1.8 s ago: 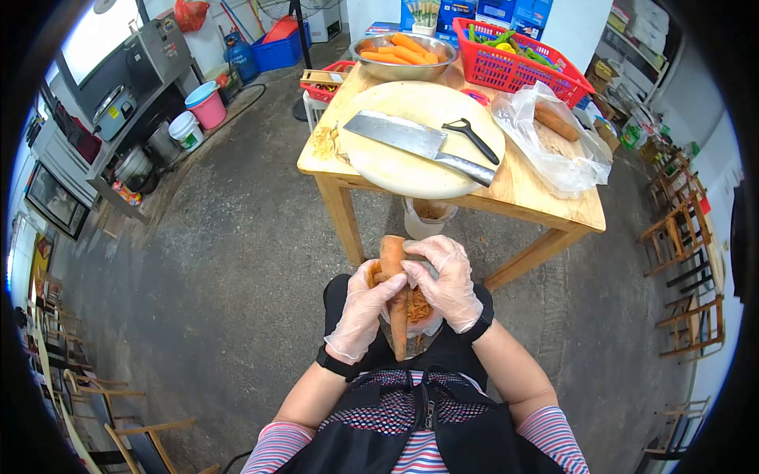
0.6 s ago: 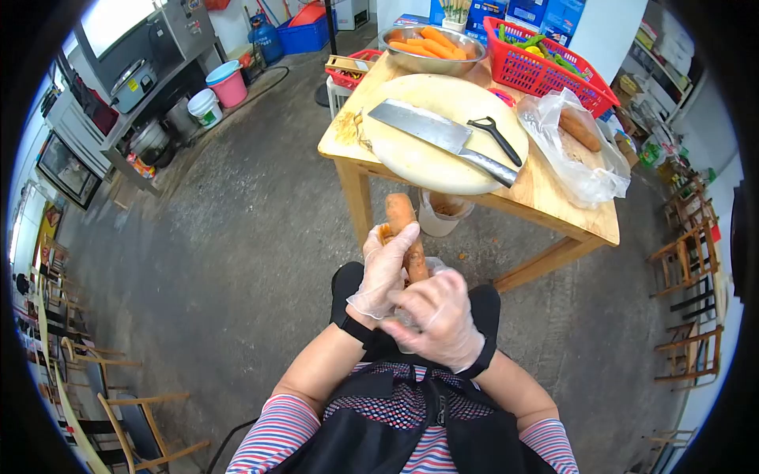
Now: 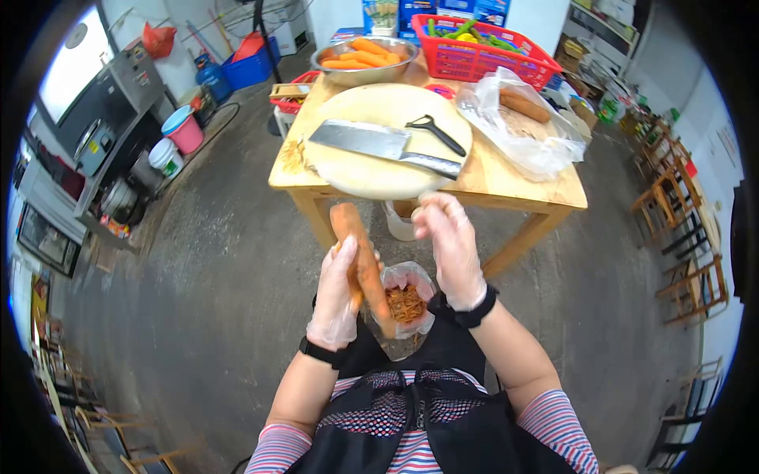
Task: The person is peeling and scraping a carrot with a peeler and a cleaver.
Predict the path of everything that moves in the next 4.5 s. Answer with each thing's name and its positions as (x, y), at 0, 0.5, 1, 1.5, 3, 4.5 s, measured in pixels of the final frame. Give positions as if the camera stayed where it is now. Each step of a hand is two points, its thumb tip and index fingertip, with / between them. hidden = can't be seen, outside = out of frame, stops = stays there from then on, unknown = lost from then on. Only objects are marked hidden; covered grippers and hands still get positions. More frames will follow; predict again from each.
large carrot: (363, 265) (370, 278) (354, 277) (369, 282) (350, 253) (332, 232)
black Y-shaped peeler: (438, 132) (438, 132) (444, 106) (389, 244) (405, 257) (391, 294)
left hand: (353, 237)/(361, 234) (370, 251)/(374, 247) (353, 259)/(354, 242) (340, 250)/(367, 247) (312, 217)/(344, 207) (287, 204)/(317, 190)
right hand: (429, 206)/(422, 199) (468, 149)/(461, 148) (456, 122)/(453, 113) (403, 257)/(397, 219) (416, 271)/(407, 242) (407, 307)/(395, 283)

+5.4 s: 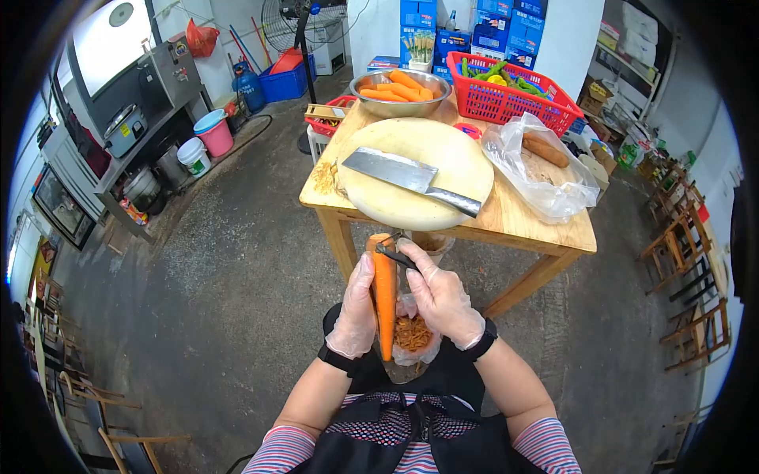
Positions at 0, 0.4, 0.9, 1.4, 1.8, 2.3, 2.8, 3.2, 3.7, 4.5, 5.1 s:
large carrot: (384, 293) (382, 286) (355, 252) (391, 295) (383, 289) (356, 255) (353, 270) (386, 295) (383, 287) (364, 263) (374, 285)
black Y-shaped peeler: (398, 257) (400, 292) (413, 324) (415, 252) (400, 276) (406, 321) (422, 315) (411, 249) (403, 289) (431, 300) (412, 271)
left hand: (363, 251)/(391, 251) (361, 248)/(387, 246) (312, 218)/(343, 209) (370, 249)/(398, 253) (362, 245)/(384, 243) (319, 219)/(346, 214) (314, 230)/(342, 223) (370, 250)/(393, 248) (362, 241)/(382, 237) (338, 218)/(365, 216) (377, 269)/(385, 242)
right hand: (411, 273)/(407, 238) (409, 306)/(403, 277) (429, 336)/(419, 316) (427, 269)/(424, 234) (413, 291)/(407, 262) (419, 333)/(409, 309) (430, 327)/(422, 304) (422, 266)/(419, 231) (414, 306)/(407, 280) (437, 312)/(429, 288) (437, 296)/(418, 265)

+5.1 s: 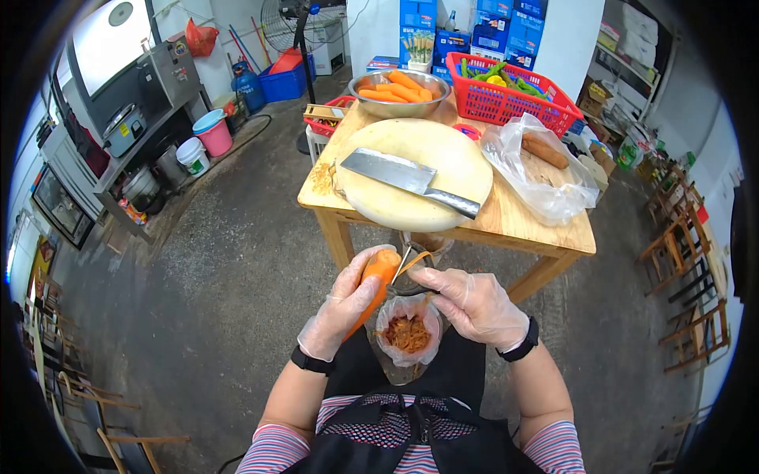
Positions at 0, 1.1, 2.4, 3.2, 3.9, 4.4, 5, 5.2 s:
large carrot: (372, 287) (363, 308) (384, 304) (391, 293) (393, 306) (384, 304) (378, 290) (371, 277)
black Y-shaped peeler: (410, 273) (410, 286) (403, 260) (410, 245) (415, 252) (407, 257) (394, 279) (394, 303)
left hand: (375, 271)/(383, 243) (363, 277)/(382, 267) (370, 255)/(392, 253) (369, 244)/(391, 240) (371, 257)/(400, 258) (363, 260)/(383, 254) (366, 251)/(380, 246) (352, 239)/(368, 240)
right hand: (435, 299)/(416, 267) (436, 300)/(409, 281) (415, 274)/(408, 244) (419, 264)/(417, 236) (415, 271)/(411, 247) (419, 272)/(414, 245) (405, 292)/(400, 265) (406, 315)/(401, 292)

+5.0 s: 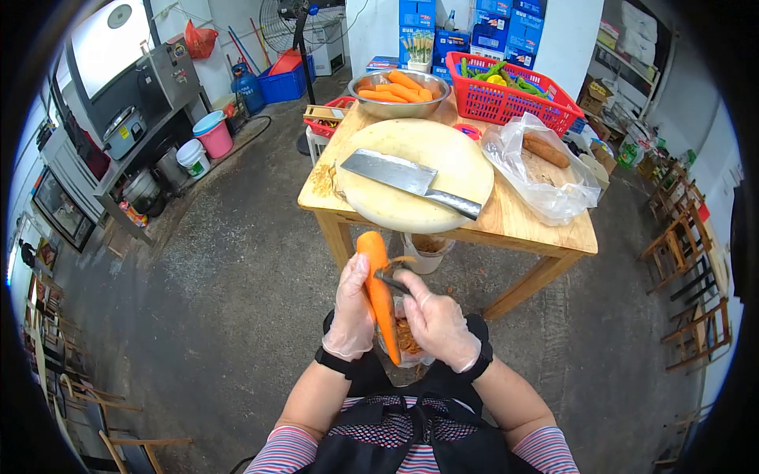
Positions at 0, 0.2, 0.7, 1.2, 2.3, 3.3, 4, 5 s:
large carrot: (379, 293) (372, 280) (351, 251) (389, 288) (384, 301) (358, 258) (387, 295) (383, 294)
black Y-shaped peeler: (395, 282) (396, 306) (424, 307) (403, 261) (396, 256) (418, 324) (403, 246) (397, 251)
left hand: (367, 254)/(381, 249) (353, 242)/(368, 243) (318, 213)/(340, 212) (371, 244)/(383, 231) (369, 252)/(393, 251) (317, 221)/(341, 216) (366, 245)/(395, 249) (370, 245)/(384, 234)
right hand: (406, 295)/(401, 267) (407, 318)/(402, 294) (432, 321)/(425, 300) (413, 272)/(410, 241) (410, 272)/(404, 244) (431, 335)/(421, 315) (417, 259)/(411, 231) (410, 266)/(404, 239)

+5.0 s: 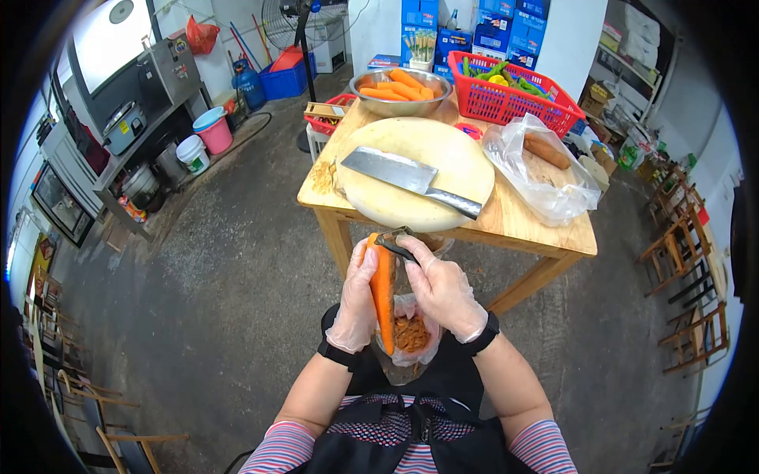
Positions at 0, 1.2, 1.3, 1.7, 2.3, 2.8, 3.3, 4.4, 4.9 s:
large carrot: (382, 292) (344, 249) (351, 258) (387, 294) (378, 283) (389, 293) (389, 293) (374, 271) (381, 281)
black Y-shaped peeler: (397, 249) (417, 319) (416, 317) (403, 251) (395, 283) (405, 260) (403, 295) (411, 279) (391, 282)
left hand: (370, 242)/(384, 232) (302, 211)/(331, 204) (313, 211)/(346, 207) (364, 241)/(392, 241) (360, 238)/(379, 232) (373, 243)/(390, 235) (363, 241)/(382, 242) (340, 226)/(366, 221) (360, 231)/(369, 225)
right hand: (410, 264)/(405, 237) (430, 330)/(422, 312) (427, 325)/(419, 308) (417, 268)/(413, 236) (407, 301)/(400, 274) (414, 278)/(411, 249) (414, 311)/(408, 286) (419, 292)/(417, 263) (404, 298)/(403, 272)

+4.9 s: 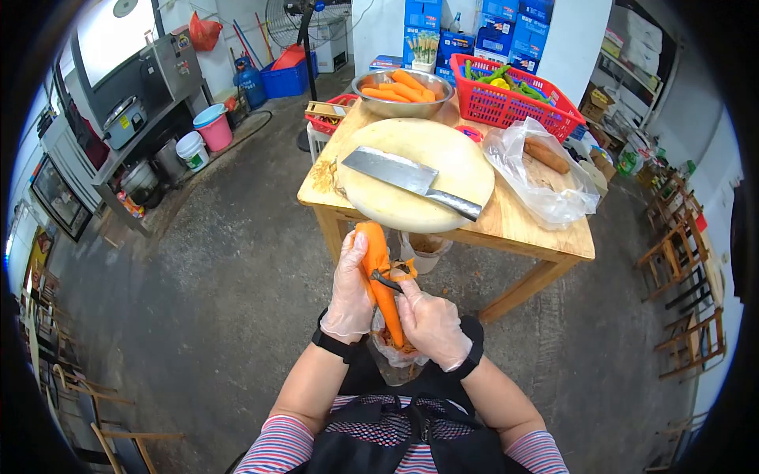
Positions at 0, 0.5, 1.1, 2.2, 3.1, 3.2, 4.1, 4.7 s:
large carrot: (381, 281) (389, 285) (389, 288) (387, 295) (355, 259) (344, 254) (384, 300) (384, 290)
black Y-shaped peeler: (390, 282) (396, 260) (404, 290) (396, 260) (408, 322) (413, 324) (402, 261) (400, 302)
left hand: (361, 230)/(369, 224) (367, 231)/(381, 225) (377, 240)/(386, 235) (364, 240)/(389, 238) (312, 217)/(342, 210) (297, 216)/(326, 206) (363, 240)/(390, 242) (354, 233)/(383, 234)
right hand: (403, 299)/(402, 272) (405, 279)/(407, 252) (421, 303)/(415, 283) (405, 279)/(406, 252) (422, 335)/(416, 313) (424, 336)/(418, 315) (411, 279)/(417, 239) (410, 317)/(409, 285)

